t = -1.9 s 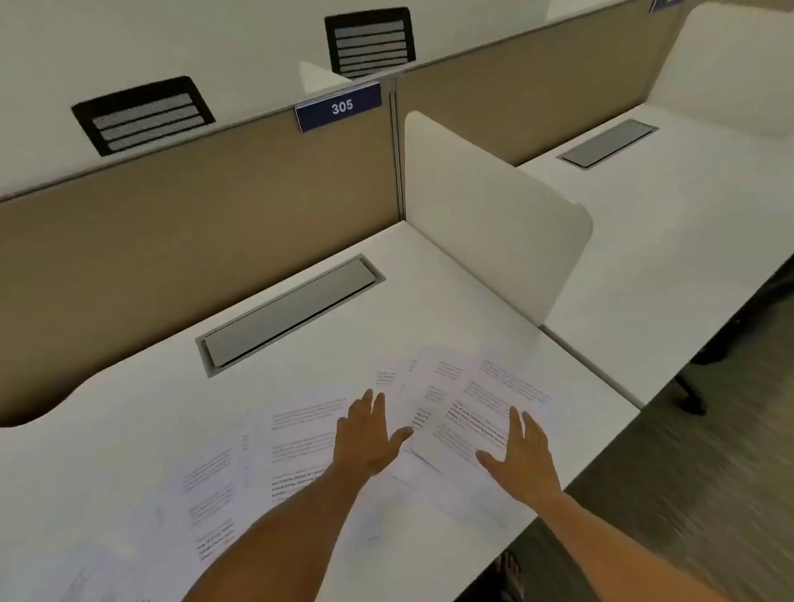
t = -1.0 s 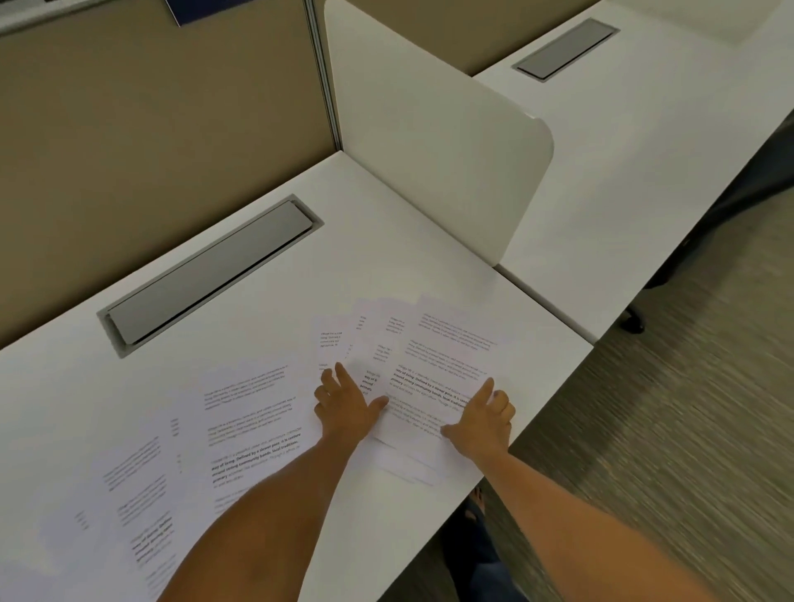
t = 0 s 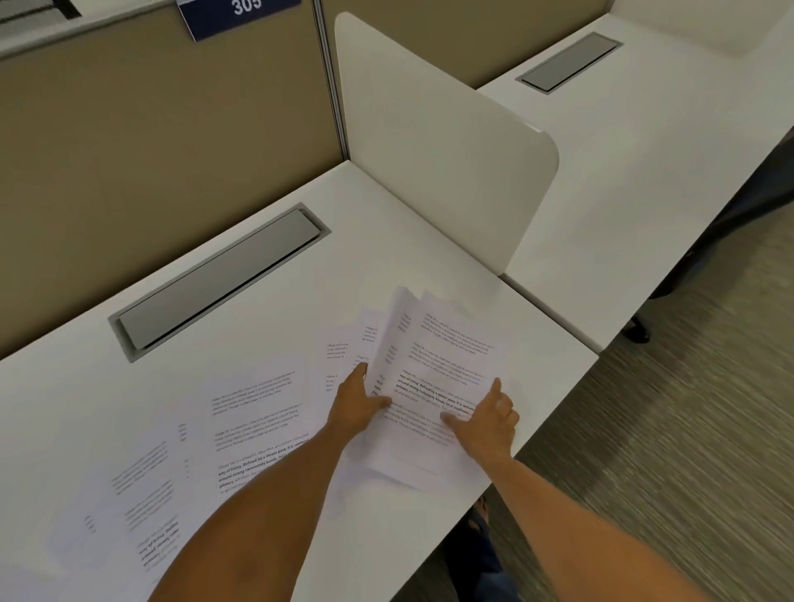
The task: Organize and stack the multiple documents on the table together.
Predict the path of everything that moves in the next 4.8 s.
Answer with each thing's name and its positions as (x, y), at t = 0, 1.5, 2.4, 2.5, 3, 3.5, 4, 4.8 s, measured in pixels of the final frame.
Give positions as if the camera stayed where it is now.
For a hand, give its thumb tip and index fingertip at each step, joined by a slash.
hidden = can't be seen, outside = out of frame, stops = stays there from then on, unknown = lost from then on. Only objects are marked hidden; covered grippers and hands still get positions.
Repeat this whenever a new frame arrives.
stack of printed paper documents: (428, 391) (396, 397) (383, 386) (382, 386) (376, 388) (362, 393) (350, 403) (356, 403)
left hand: (394, 401)/(378, 374) (353, 389)/(342, 398) (351, 387)/(327, 365) (351, 389)/(330, 368) (353, 387)/(341, 378) (335, 387)/(323, 378) (316, 405)/(315, 398) (324, 405)/(302, 400)
right hand: (439, 415)/(499, 381) (434, 395)/(433, 384) (404, 384)/(432, 370) (405, 385)/(432, 369) (409, 383)/(416, 365) (399, 386)/(395, 381) (387, 387)/(384, 378) (389, 393)/(403, 382)

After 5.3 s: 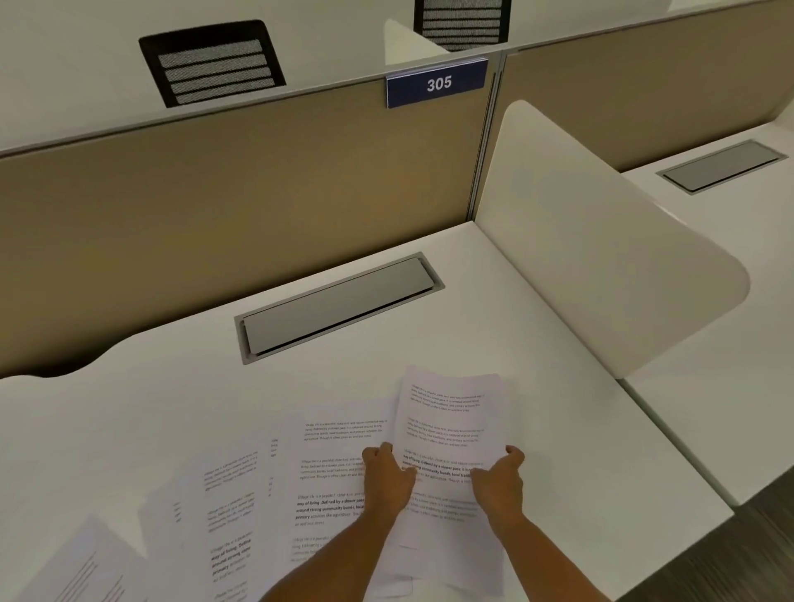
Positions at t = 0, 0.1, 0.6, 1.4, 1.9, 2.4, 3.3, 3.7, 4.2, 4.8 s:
stack of printed paper documents: (444, 473) (443, 473) (422, 471) (340, 500) (338, 498) (337, 499) (328, 501) (307, 504) (255, 518) (241, 549)
left hand: (414, 466)/(391, 448) (411, 468)/(391, 449) (398, 467)/(392, 452) (302, 497)/(294, 485) (295, 496)/(283, 499) (290, 501)/(275, 496) (295, 502)/(283, 489) (269, 510)/(259, 482) (204, 528)/(194, 498) (187, 571)/(172, 552)
right hand: (479, 476)/(508, 449) (480, 473)/(505, 448) (452, 466)/(489, 443) (376, 499)/(368, 490) (373, 495)/(375, 483) (371, 487)/(394, 463) (355, 484)/(354, 465) (347, 484)/(352, 461) (295, 488)/(313, 462) (274, 508)/(283, 491)

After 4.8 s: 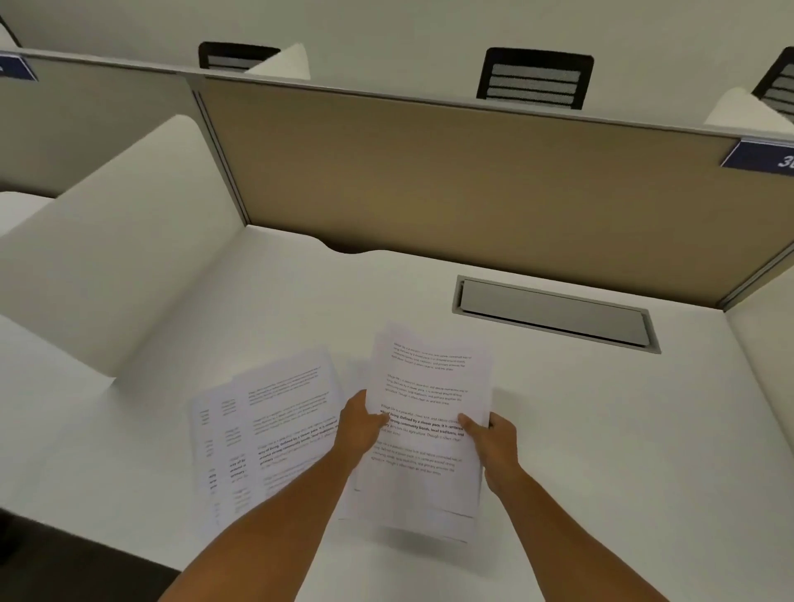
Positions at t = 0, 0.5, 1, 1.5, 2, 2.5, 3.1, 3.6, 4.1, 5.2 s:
stack of printed paper documents: (422, 428) (413, 427) (410, 431) (406, 425) (405, 428) (400, 417) (342, 403) (305, 422) (295, 431) (283, 439)
left hand: (389, 414)/(381, 397) (374, 417)/(368, 400) (373, 412)/(360, 400) (378, 408)/(355, 391) (379, 412)/(367, 406) (375, 405)/(366, 388) (308, 390)/(293, 377) (272, 415)/(255, 405) (262, 429)/(239, 424) (246, 429)/(223, 435)
right hand: (458, 419)/(463, 413) (442, 411)/(447, 411) (444, 415)/(463, 422) (433, 409)/(468, 415) (427, 411)/(449, 418) (426, 406)/(437, 396) (367, 379)/(374, 370) (328, 399)/(332, 389) (320, 403)/(331, 398) (314, 413)/(323, 395)

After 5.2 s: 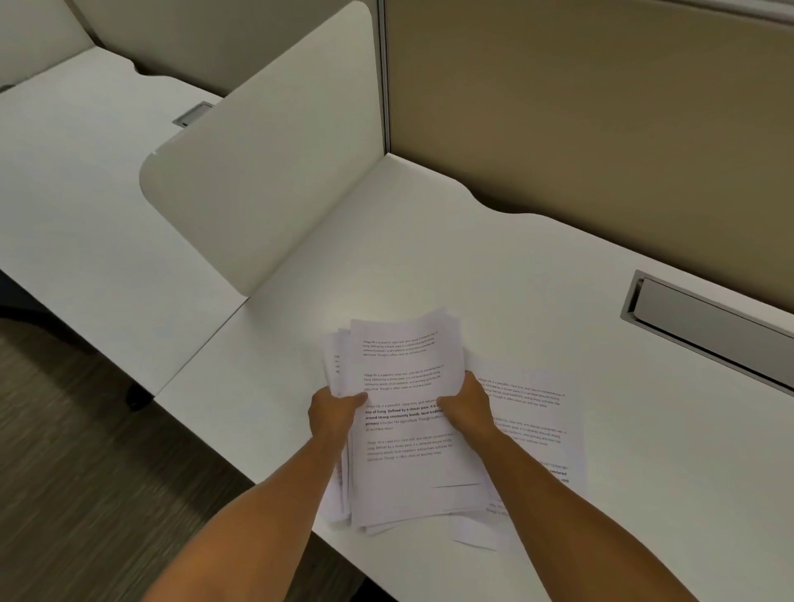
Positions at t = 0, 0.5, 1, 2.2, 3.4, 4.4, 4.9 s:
stack of printed paper documents: (404, 417) (411, 417) (425, 391) (470, 382) (530, 434) (553, 435) (553, 432)
left hand: (370, 396)/(344, 392) (380, 402)/(373, 378) (388, 382)/(385, 356) (435, 350)/(428, 327) (504, 389)/(470, 365) (542, 401)/(516, 362) (534, 394)/(518, 373)
right hand: (442, 400)/(452, 380) (440, 395)/(454, 378) (463, 372)/(467, 365) (524, 366)/(529, 351) (580, 431)/(596, 428) (582, 428)/(623, 431) (598, 423)/(632, 423)

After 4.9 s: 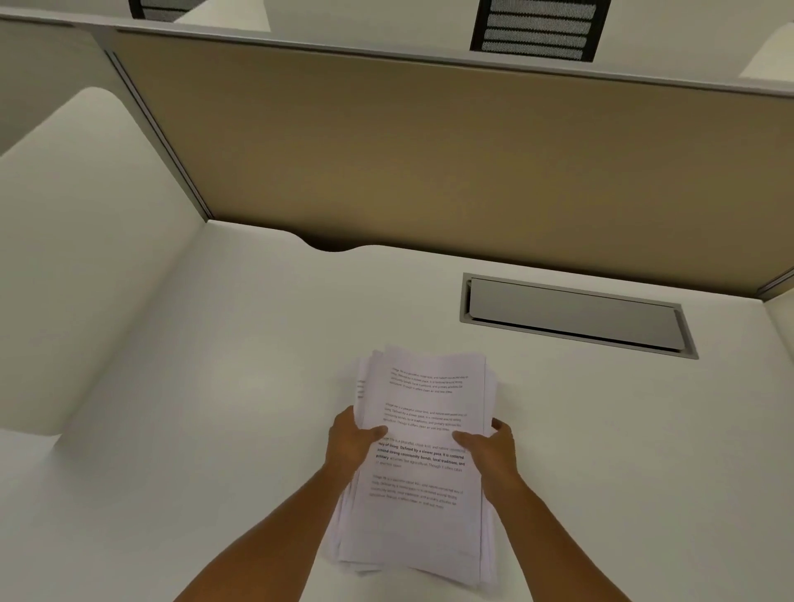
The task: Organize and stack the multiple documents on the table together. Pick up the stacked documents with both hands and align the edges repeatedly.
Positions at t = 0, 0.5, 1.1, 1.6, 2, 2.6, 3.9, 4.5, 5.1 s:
stack of printed paper documents: (418, 459) (435, 432) (476, 502) (492, 524) (492, 520) (503, 517) (504, 499) (502, 489) (497, 469)
left hand: (390, 430)/(375, 412) (386, 427)/(369, 403) (420, 503)/(405, 461) (443, 523)/(429, 469) (448, 514)/(429, 476) (462, 499)/(444, 472) (460, 491)/(451, 469) (451, 491)/(443, 473) (448, 491)/(441, 472)
right hand: (451, 435)/(485, 419) (482, 444)/(495, 419) (533, 534)/(536, 491) (553, 551)/(550, 512) (546, 546)/(547, 505) (554, 537)/(551, 495) (544, 522)/(548, 478) (540, 511)/(547, 479) (546, 491)/(537, 473)

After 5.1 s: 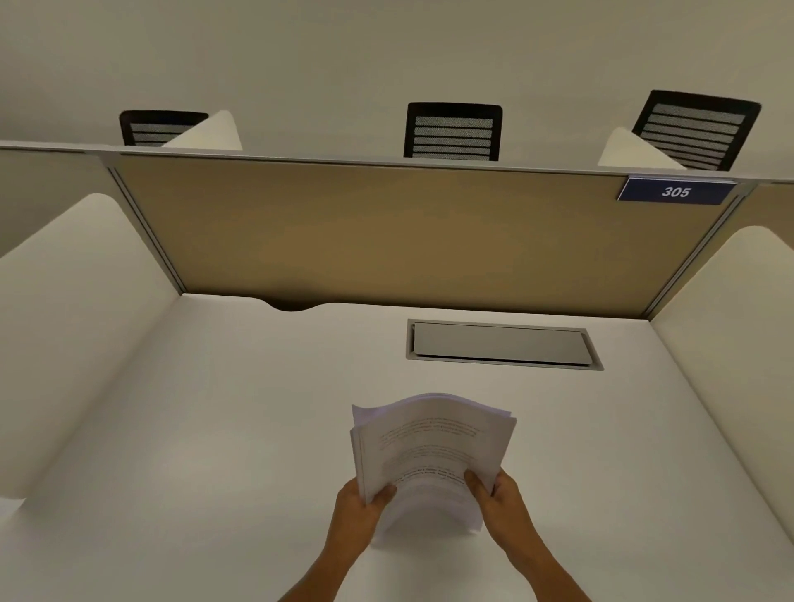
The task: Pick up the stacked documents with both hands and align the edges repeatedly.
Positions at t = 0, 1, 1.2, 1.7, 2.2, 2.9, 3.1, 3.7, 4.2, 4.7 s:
stack of printed paper documents: (429, 462) (430, 465) (419, 469) (415, 472) (413, 467) (413, 460) (414, 466) (413, 465) (418, 468) (416, 459)
left hand: (391, 487)/(386, 474) (373, 437)/(374, 435) (357, 450)/(353, 447) (351, 461)/(349, 451) (353, 469)/(349, 453) (349, 462)/(348, 448) (350, 473)/(350, 456) (348, 480)/(348, 466) (348, 483)/(349, 474) (345, 468)/(344, 459)
right hand: (468, 472)/(460, 459) (486, 466)/(482, 459) (509, 463)/(500, 450) (483, 472)/(481, 454) (478, 467)/(475, 451) (485, 456)/(476, 451) (480, 466)/(475, 455) (480, 466)/(475, 457) (487, 471)/(482, 460) (487, 465)/(479, 455)

